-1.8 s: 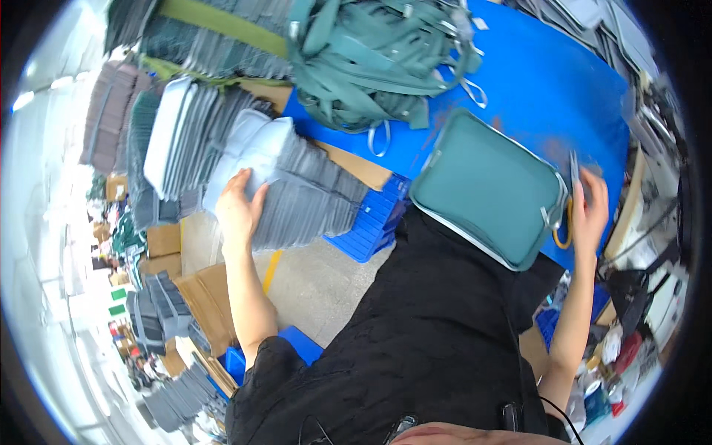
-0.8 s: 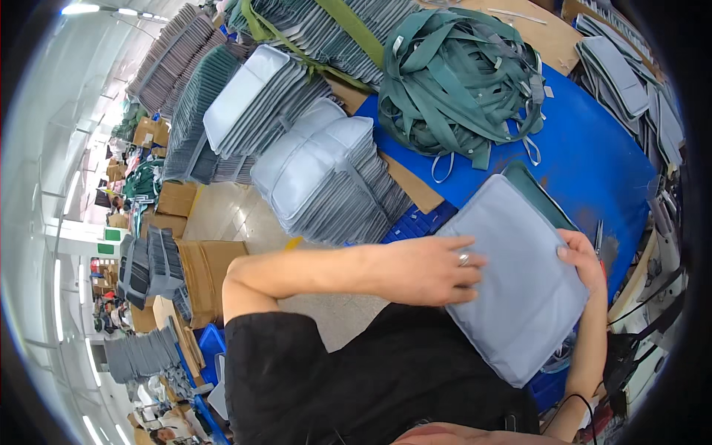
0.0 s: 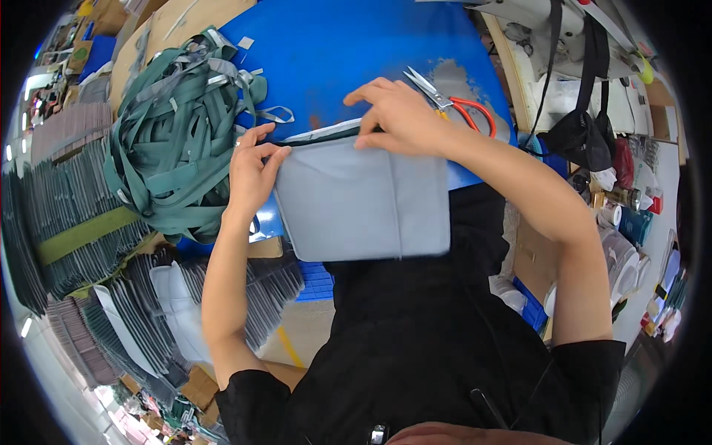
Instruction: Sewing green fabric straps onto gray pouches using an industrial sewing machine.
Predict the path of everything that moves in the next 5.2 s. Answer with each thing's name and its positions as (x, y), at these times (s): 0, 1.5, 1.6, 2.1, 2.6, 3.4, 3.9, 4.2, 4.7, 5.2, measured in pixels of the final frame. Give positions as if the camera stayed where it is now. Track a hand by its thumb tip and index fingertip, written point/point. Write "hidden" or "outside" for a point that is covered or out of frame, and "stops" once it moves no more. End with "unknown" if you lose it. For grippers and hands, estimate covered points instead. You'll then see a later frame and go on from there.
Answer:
green zippered pouch half: (328, 135) (474, 193) (477, 172) (469, 124) (446, 84) hidden hidden hidden (471, 33) (455, 52)
gray fabric pouch panel: (365, 200) (411, 215) (414, 210) (416, 188) (405, 174) (338, 90) (322, 74) (312, 59) outside outside
left hand: (286, 153)/(280, 151) (306, 175)/(282, 171) (310, 171)/(285, 166) (311, 162)/(287, 159) (284, 83)/(263, 89) outside outside outside (396, 52)/(392, 12) (399, 24)/(415, 17)
right hand: (361, 141)/(368, 132) (474, 175)/(513, 160) (473, 169)/(512, 154) (468, 163)/(506, 144) (460, 149)/(461, 131) (426, 25)/(414, 42) outside/(407, 14) outside outside (411, 30)/(408, 28)

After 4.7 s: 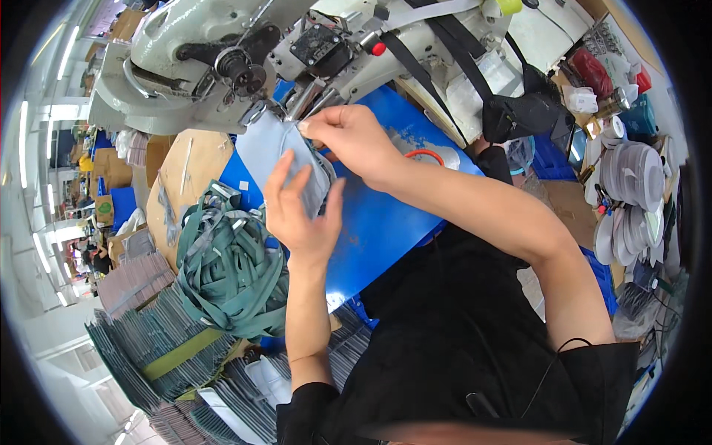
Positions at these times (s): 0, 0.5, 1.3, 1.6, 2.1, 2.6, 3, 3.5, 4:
green zippered pouch half: (326, 172) (320, 191) (291, 160) (290, 177) (293, 170) (285, 159) (297, 184) (303, 190) (339, 190)
gray fabric pouch panel: (278, 156) (267, 147) (260, 159) (234, 158) (258, 165) (235, 154) (256, 141) (256, 141) (257, 156)
left hand: (318, 181)/(295, 167) (303, 174)/(303, 172) (300, 173)/(282, 156) (251, 161)/(264, 149) (304, 191)/(297, 195) (313, 206)/(309, 197) (255, 186)/(247, 157) (231, 180)/(269, 144) (287, 189)/(284, 145)
right hand: (300, 133)/(298, 136) (317, 162)/(316, 159) (288, 131)/(289, 132) (288, 129)/(292, 131) (293, 128)/(295, 136) (295, 149)/(303, 143) (301, 150)/(294, 141) (300, 148)/(293, 139) (318, 164)/(306, 147)

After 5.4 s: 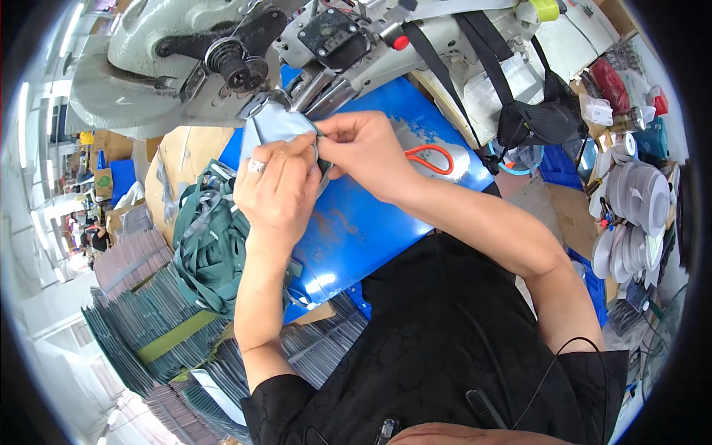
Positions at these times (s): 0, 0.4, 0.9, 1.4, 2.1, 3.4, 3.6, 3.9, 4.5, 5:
green zippered pouch half: (323, 167) (309, 161) (243, 194) (313, 185) (282, 207) (357, 163) (360, 169) (343, 156) (310, 164) (277, 197)
gray fabric pouch panel: (273, 131) (280, 144) (237, 165) (276, 128) (263, 128) (319, 179) (316, 189) (284, 181) (235, 145) (236, 146)
left hand: (306, 160)/(307, 154) (347, 177)/(306, 156) (288, 186)/(296, 157) (306, 184)/(294, 157) (231, 176)/(266, 136) (396, 234)/(385, 207) (382, 245)/(393, 228) (361, 219)/(366, 202) (292, 158)/(304, 131) (233, 204)/(265, 154)
right hand: (314, 145)/(305, 138) (294, 125)/(296, 124) (297, 132)/(303, 123) (304, 145)/(304, 125) (306, 136)/(300, 125) (404, 216)/(389, 194) (399, 224)/(384, 209) (371, 202)/(354, 188) (307, 135)/(296, 128) (291, 140)/(298, 125)

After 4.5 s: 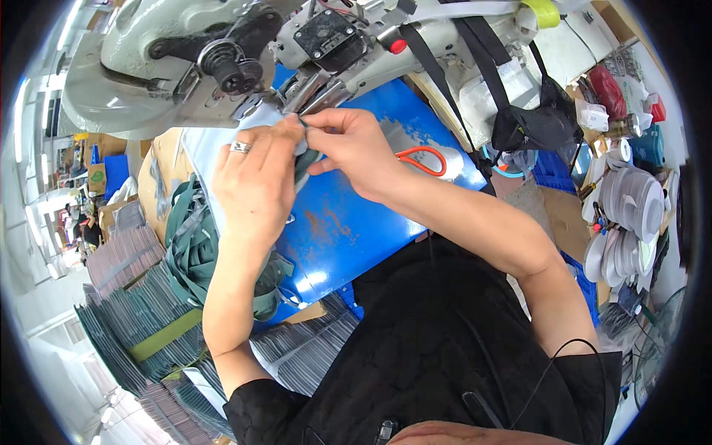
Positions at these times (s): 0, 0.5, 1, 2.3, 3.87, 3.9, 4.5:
green zippered pouch half: (303, 165) (269, 197) (266, 188) (340, 169) (277, 183) (276, 184) (285, 163)
gray fabric pouch panel: (228, 145) (230, 146) (231, 144) (300, 165) (235, 146) (234, 146) (203, 163)
left hand: (285, 159)/(297, 131) (226, 204)/(258, 154) (217, 193)/(253, 153) (344, 206)/(327, 164) (247, 185)/(280, 147) (247, 185)/(280, 147) (260, 166)/(270, 130)
right hand: (301, 135)/(290, 128) (285, 140)/(292, 125) (304, 143)/(297, 125) (367, 186)/(351, 168) (307, 150)/(299, 130) (307, 151)/(297, 131) (291, 131)/(297, 128)

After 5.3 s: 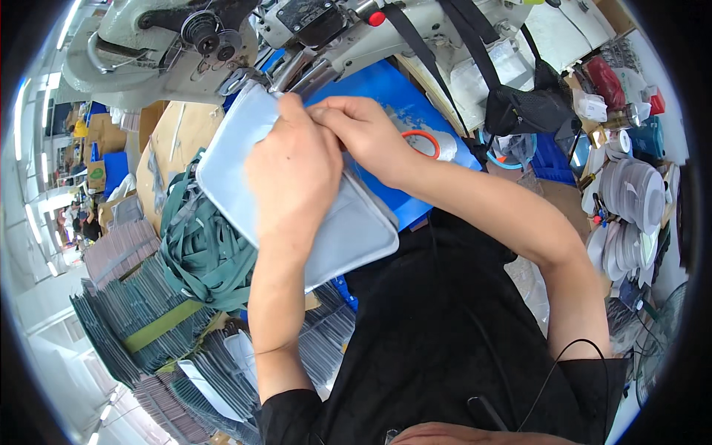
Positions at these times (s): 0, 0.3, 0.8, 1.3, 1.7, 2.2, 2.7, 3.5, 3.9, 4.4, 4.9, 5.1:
green zippered pouch half: (373, 198) (317, 133) (385, 220) (365, 185) (361, 181) (343, 177) (320, 172) (322, 170) (322, 169) (324, 173) (279, 217) (322, 229)
gray fabric pouch panel: (306, 195) (304, 166) (304, 197) (278, 181) (278, 182) (272, 185) (246, 155) (239, 137) (250, 181) (261, 178) (307, 219) (346, 236)
scissors with red and yellow handles: (417, 145) (417, 145) (417, 145) (417, 145) (417, 145) (417, 145) (417, 145) (417, 145) (381, 161) (355, 171) (379, 149) (356, 151)
left hand: (313, 126)/(304, 115) (262, 163)/(244, 141) (258, 222)/(244, 204) (221, 208)/(213, 189) (222, 220)/(219, 192) (239, 226)/(220, 206) (211, 185)/(197, 169) (215, 186)/(193, 170) (245, 229)/(224, 217) (250, 223)/(234, 210) (281, 250)/(290, 224) (288, 244)/(304, 219)
right hand: (313, 117)/(304, 126) (330, 146)/(326, 130) (323, 155)/(306, 133) (318, 100)/(310, 89) (352, 90)/(359, 80) (347, 175)/(324, 153) (311, 120)/(290, 110) unknown

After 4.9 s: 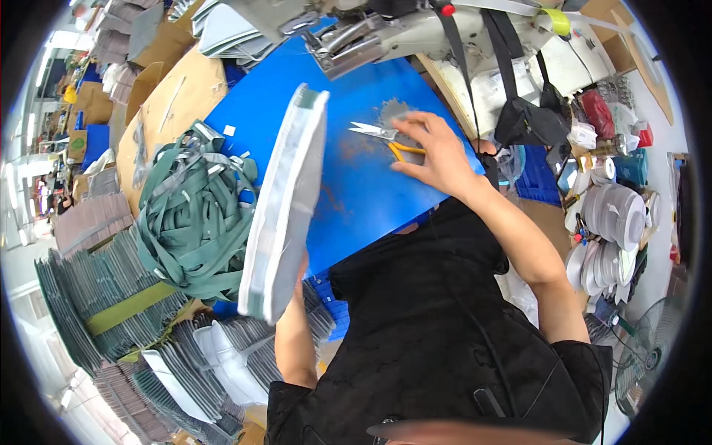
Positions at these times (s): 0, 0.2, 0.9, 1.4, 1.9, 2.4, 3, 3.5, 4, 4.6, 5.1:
green zippered pouch half: (274, 200) (326, 213) (328, 213) (305, 195) outside hidden hidden hidden hidden hidden hidden
gray fabric pouch panel: (303, 206) (350, 224) (314, 181) hidden hidden hidden hidden hidden hidden hidden hidden
scissors with red and yellow handles: (395, 139) (379, 134) (379, 134) (400, 137) (405, 137) (415, 152) (391, 119) (371, 147) (440, 162) (425, 163) (412, 139)
left hand: (272, 236)/(284, 210) (280, 229)/(299, 206) (256, 230)/(232, 197) (236, 178)/(241, 174) (193, 2)/(197, 6) (350, 63)/(329, 56) (322, 63)/(316, 61) (249, 88)/(226, 66) (304, 373)/(303, 416) (205, 366)/(183, 377) (159, 239)/(141, 235)
right hand: (400, 157)/(395, 121) (383, 177)/(377, 97) (402, 155)/(394, 153) (406, 152)/(402, 122) (426, 164)/(420, 134) (426, 179)/(418, 138) (387, 133)/(366, 95) (367, 181)/(372, 123) (435, 180)/(439, 144) (430, 175)/(433, 146) (429, 159)/(423, 132)

